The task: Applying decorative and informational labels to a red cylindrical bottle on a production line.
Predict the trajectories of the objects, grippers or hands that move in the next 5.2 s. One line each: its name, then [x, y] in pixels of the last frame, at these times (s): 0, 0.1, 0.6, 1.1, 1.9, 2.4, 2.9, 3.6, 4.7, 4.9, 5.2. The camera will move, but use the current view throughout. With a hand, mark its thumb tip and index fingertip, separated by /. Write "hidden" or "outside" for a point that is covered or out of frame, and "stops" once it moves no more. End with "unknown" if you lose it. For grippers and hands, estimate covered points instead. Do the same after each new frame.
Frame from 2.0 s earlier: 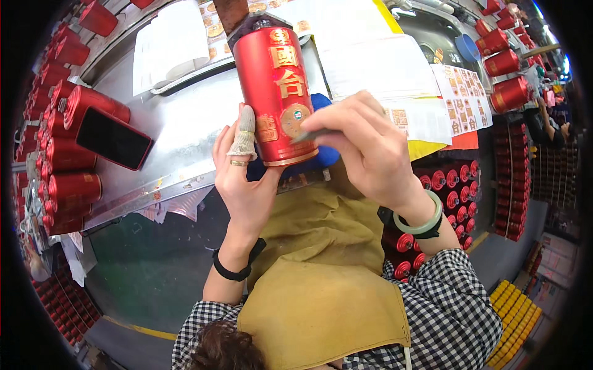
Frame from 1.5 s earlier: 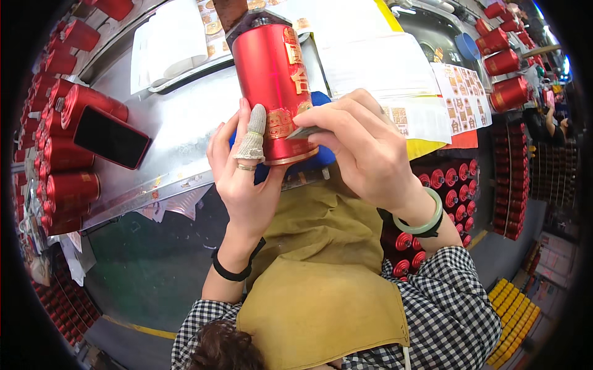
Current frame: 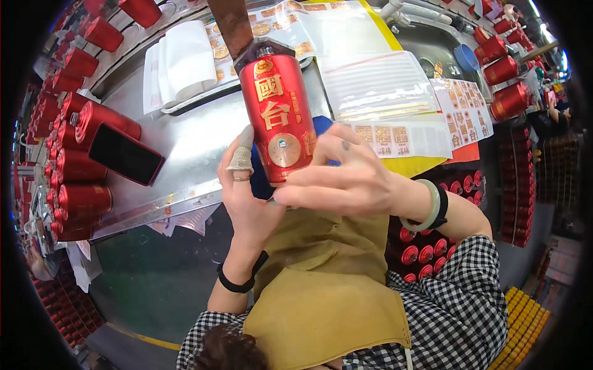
red bottle with gold lettering: [279, 117] [278, 118] [280, 117] [281, 117] [281, 120] [279, 119] [278, 117] [273, 121] [282, 126] stops
dark flat scraper: hidden [291, 110] [283, 149] [302, 140] hidden hidden [347, 138] hidden hidden hidden hidden
left hand: [291, 173]/[246, 130] [288, 175]/[249, 134] [280, 174]/[250, 129] [285, 169]/[261, 135] [287, 176]/[245, 134] [296, 170]/[244, 127] [305, 174]/[244, 124] [305, 173]/[247, 132] [315, 178]/[259, 134] stops
right hand: [304, 163]/[289, 160] [312, 112]/[299, 107] [317, 157]/[301, 155] [319, 134]/[313, 127] [281, 79]/[270, 71] [299, 183]/[285, 177] [354, 141]/[352, 126] [450, 101]/[439, 88] [346, 22]/[340, 15] [341, 39]/[344, 36] [385, 43]/[387, 44]

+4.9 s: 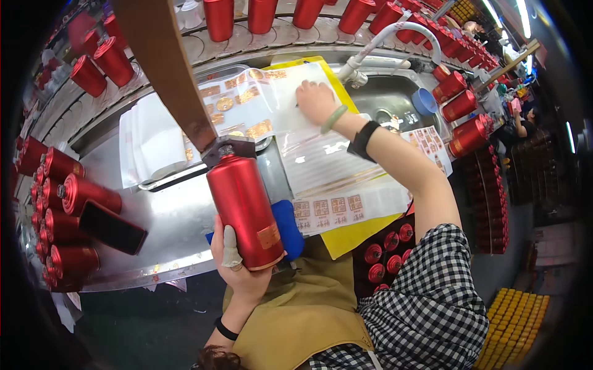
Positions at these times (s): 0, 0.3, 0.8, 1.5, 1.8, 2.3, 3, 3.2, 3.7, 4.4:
dark flat scraper: hidden hidden hidden [323, 132] [303, 179] [266, 172] [281, 169] [283, 170] [281, 172] [284, 180]
square gold character decal: hidden [336, 105] [357, 97] [291, 143] [255, 191] [246, 194] stops
left hand: [282, 251]/[229, 225] [282, 250]/[230, 225] [280, 249]/[229, 224] [282, 253]/[220, 208] [275, 253]/[218, 215] [250, 216]/[212, 185] [254, 206]/[226, 179] [255, 208]/[229, 179] [255, 208]/[227, 179] [250, 212]/[227, 182]
right hand: [303, 103]/[306, 99] [345, 103]/[348, 102] [353, 98]/[366, 100] [302, 136]/[309, 130] [274, 187]/[282, 175] [249, 185]/[256, 174] [242, 178]/[260, 164] [248, 176]/[261, 166] [241, 182]/[261, 165] [245, 188]/[262, 174]

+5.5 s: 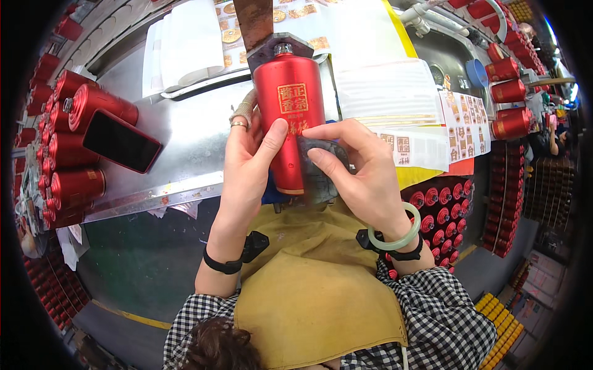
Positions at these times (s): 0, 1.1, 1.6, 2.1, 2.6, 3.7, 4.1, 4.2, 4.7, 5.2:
dark flat scraper: [321, 168] [318, 168] [349, 120] [308, 83] hidden [359, 48] [333, 76] [315, 97] [285, 110] hidden
right hand: [313, 154]/[310, 136] [314, 151]/[312, 131] [340, 81]/[325, 80] [315, 84]/[304, 57] [300, 131]/[289, 119] [357, 52]/[356, 31] [342, 86]/[333, 70] [332, 126]/[315, 117] [318, 127]/[300, 124] [345, 45]/[331, 24]

